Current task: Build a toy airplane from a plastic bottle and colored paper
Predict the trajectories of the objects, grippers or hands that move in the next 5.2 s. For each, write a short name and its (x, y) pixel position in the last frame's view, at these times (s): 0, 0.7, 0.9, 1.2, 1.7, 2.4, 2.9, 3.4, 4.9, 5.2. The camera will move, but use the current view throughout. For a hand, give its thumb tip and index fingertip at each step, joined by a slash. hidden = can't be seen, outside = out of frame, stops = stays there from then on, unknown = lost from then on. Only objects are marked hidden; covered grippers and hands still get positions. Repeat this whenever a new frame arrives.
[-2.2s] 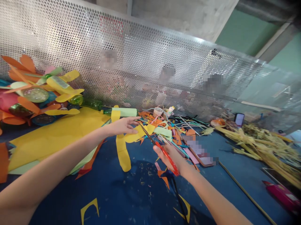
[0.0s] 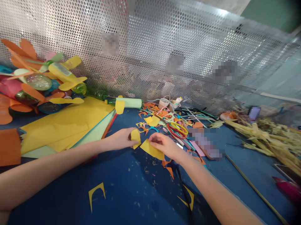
red and yellow scissors: (174, 128) (174, 128) (174, 128) (174, 128) (174, 128) (174, 128) (182, 127) (178, 129) (168, 131) (157, 141)
short rounded yellow paper piece: (136, 138) (135, 138) (136, 139) (139, 139) (149, 136) (144, 133) (144, 130) (144, 125) (143, 115) (140, 110)
long rounded yellow paper strip: (152, 149) (146, 153) (146, 154) (149, 148) (137, 145) stops
left hand: (137, 142)/(139, 137) (135, 147)/(140, 131) (136, 149)/(141, 131) (139, 150)/(142, 130) (149, 133)/(149, 131) (146, 132)/(144, 133) (145, 127)/(145, 129) (143, 123)/(144, 127) (146, 117)/(146, 115) (143, 112)/(144, 117)
right hand: (150, 143)/(149, 141) (144, 146)/(142, 145) (144, 146)/(143, 145) (149, 142)/(148, 140) (155, 130)/(153, 127) (176, 129)/(176, 127) (175, 126)/(178, 126) (174, 123)/(178, 127) (167, 124)/(159, 135) (152, 137)/(152, 145)

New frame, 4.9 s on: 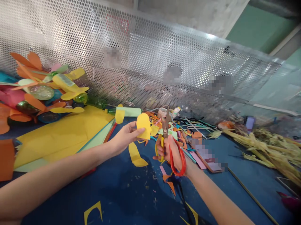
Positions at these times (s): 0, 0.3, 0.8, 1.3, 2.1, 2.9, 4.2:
red and yellow scissors: (169, 144) (158, 154) (156, 155) (155, 155) (156, 155) (155, 153) (158, 153)
short rounded yellow paper piece: (144, 126) (141, 121) (139, 121) (139, 123) (139, 124) (139, 125) (143, 130)
left hand: (146, 128)/(147, 126) (144, 124)/(144, 129) (143, 123)/(143, 129) (143, 126)/(143, 131) (143, 127)/(143, 132) (143, 127)/(143, 132) (144, 130)/(146, 134)
right hand: (167, 136)/(159, 146) (153, 149)/(152, 158) (151, 152)/(152, 160) (149, 154)/(151, 161) (150, 153)/(153, 163) (151, 152)/(156, 166) (153, 150)/(152, 161)

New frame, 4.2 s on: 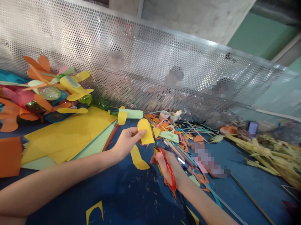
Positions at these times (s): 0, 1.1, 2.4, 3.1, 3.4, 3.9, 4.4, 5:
red and yellow scissors: (160, 155) (159, 153) (183, 142) stops
short rounded yellow paper piece: (146, 132) (146, 133) (150, 147) (140, 152) (139, 153) (140, 153) (140, 153) (139, 150)
long rounded yellow paper strip: (138, 159) (138, 159) (138, 159) (157, 162) (151, 169) (149, 166) (154, 164) (156, 165)
left hand: (146, 132)/(149, 136) (147, 132)/(149, 139) (150, 144)/(149, 144) (141, 158)/(141, 156) (141, 161)/(144, 154) (141, 161)/(143, 159) (142, 160)/(142, 159) (142, 157)/(142, 153)
right hand: (155, 151)/(153, 163) (154, 151)/(160, 164) (168, 139)/(165, 132) (161, 163)/(156, 160) (155, 172)/(150, 165) (153, 172)/(148, 166) (159, 169)/(154, 165) (175, 167)/(187, 182)

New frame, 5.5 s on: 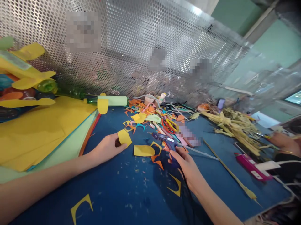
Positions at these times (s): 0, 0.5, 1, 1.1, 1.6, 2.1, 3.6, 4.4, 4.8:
dark blue hot glue gun: (168, 145) (161, 146) (157, 146) (155, 146) (145, 150) (143, 149) hidden (163, 138) (162, 142)
left hand: (128, 144)/(127, 143) (127, 143)/(127, 144) (125, 140)/(122, 146) (125, 141)/(123, 145) (126, 141)/(125, 144) (126, 141)/(126, 143) (125, 141)/(124, 144) (124, 139)/(120, 147) (123, 139)/(119, 147)
right hand: (169, 150)/(169, 150) (155, 148)/(152, 148) (153, 150)/(149, 158) (153, 151)/(150, 159) (143, 155)/(143, 164) (141, 154)/(143, 165) unknown

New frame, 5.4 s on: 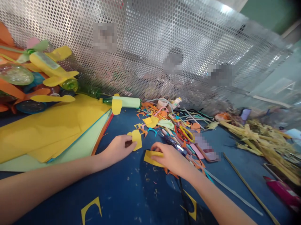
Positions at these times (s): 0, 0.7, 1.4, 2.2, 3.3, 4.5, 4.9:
short rounded yellow paper piece: (137, 140) (137, 139) (137, 139) (137, 140) (139, 142) (146, 153) (145, 158)
long rounded yellow paper strip: (154, 159) (146, 155) (145, 155) (145, 157) (141, 157) (141, 151) (142, 150)
left hand: (136, 142)/(129, 150) (136, 145)/(134, 149) (135, 146)/(134, 149) (137, 148)/(136, 148) (136, 149)/(138, 150) (136, 148)/(141, 147) (136, 148)/(137, 146)
right hand: (153, 154)/(152, 151) (148, 149)/(142, 149) (147, 150)/(141, 148) (147, 149)/(141, 148) (146, 150)/(144, 140) (147, 151)/(146, 148) (149, 152)/(147, 152)

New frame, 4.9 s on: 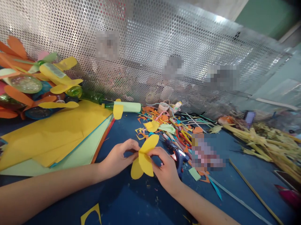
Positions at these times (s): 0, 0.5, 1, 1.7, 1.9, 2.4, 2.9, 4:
short rounded yellow paper piece: (146, 164) (144, 164) (148, 152) (148, 152) (167, 149) (174, 126) (155, 140) (152, 140)
long rounded yellow paper strip: (142, 155) (143, 152) (144, 150) (144, 152) (155, 143) (160, 140) (152, 153) (152, 158)
green bottle with paper wrap and yellow wings: (125, 107) (125, 107) (125, 107) (124, 107) (122, 123) (127, 158) (131, 154) (132, 153)
left hand: (137, 153)/(138, 152) (138, 153)/(141, 154) (131, 113)/(131, 108) (125, 113)/(129, 101) (122, 133)/(130, 116) (145, 135)/(142, 130) (139, 164)/(147, 144) (151, 148)/(151, 150)
right hand: (150, 158)/(148, 157) (150, 156)/(147, 155) (149, 154)/(148, 151) (150, 155)/(150, 152) (161, 148)/(162, 145) (167, 137)/(164, 132) (156, 148)/(155, 146) (182, 144)/(187, 152)

